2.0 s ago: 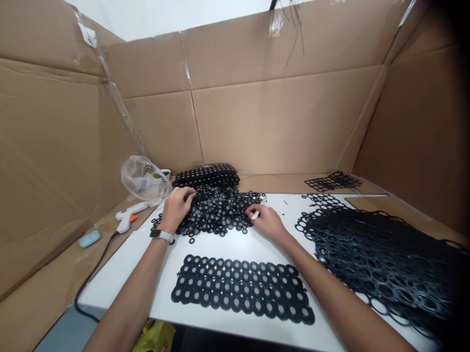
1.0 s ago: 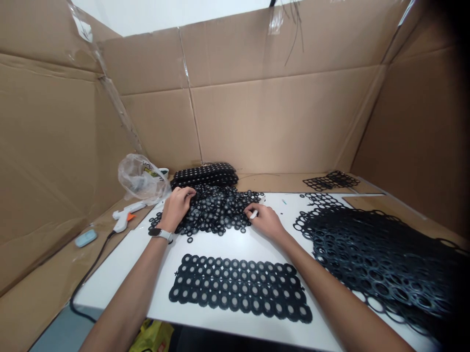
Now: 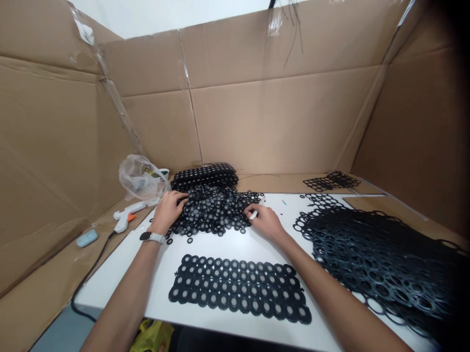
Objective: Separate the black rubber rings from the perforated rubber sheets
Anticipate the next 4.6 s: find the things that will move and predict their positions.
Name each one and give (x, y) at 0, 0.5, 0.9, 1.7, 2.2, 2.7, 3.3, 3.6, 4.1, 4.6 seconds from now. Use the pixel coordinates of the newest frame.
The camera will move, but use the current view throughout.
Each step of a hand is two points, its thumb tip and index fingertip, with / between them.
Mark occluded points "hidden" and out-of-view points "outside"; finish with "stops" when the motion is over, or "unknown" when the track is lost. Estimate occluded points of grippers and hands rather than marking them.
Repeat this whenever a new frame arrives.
left hand: (187, 198)/(189, 196) (187, 197)/(188, 197) (184, 195)/(187, 192) (191, 193)/(192, 192) (194, 191)/(196, 189) stops

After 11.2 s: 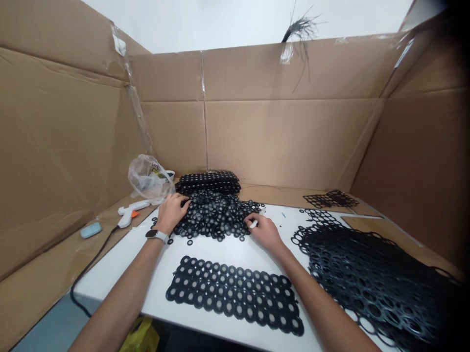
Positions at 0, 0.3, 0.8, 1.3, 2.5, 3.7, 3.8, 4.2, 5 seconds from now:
left hand: (189, 200)/(189, 200) (186, 199)/(188, 198) (197, 196)/(200, 196) (199, 197)/(201, 196) (194, 196)/(198, 195) (193, 195)/(197, 192) (195, 194)/(198, 191) (194, 194)/(198, 193) (199, 195)/(201, 194)

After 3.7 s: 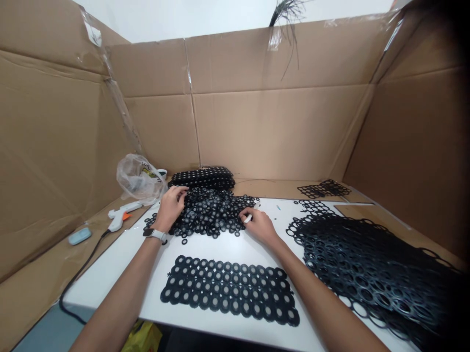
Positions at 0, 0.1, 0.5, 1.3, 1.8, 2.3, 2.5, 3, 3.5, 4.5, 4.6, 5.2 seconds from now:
left hand: (185, 193)/(190, 190) (187, 192)/(190, 189) (186, 192)/(190, 190) (191, 192)/(194, 192) (191, 193)/(195, 192) (191, 193)/(198, 193) (190, 193)/(197, 192) (189, 196)/(198, 193) (187, 197)/(198, 193) (199, 200)/(199, 194) stops

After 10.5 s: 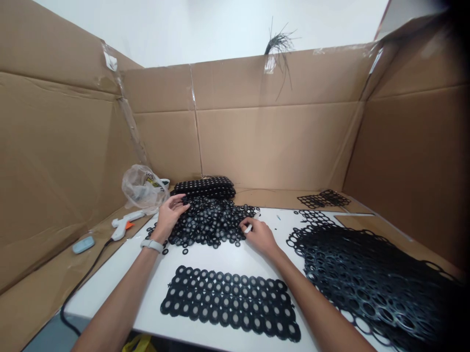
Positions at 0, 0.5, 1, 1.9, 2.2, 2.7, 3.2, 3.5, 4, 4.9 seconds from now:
small stack of black rubber rings: hidden (171, 202) (165, 208) (166, 208) (166, 208) (164, 208) (164, 209) (165, 209) (163, 208) (161, 202)
left hand: (190, 204)/(184, 195) (174, 205)/(175, 198) (167, 211)/(168, 205) (167, 212)/(169, 204) (167, 212)/(168, 205) (166, 212)/(168, 205) (167, 212)/(168, 206) (167, 213)/(168, 206) (168, 211)/(167, 205) (168, 203)/(162, 201)

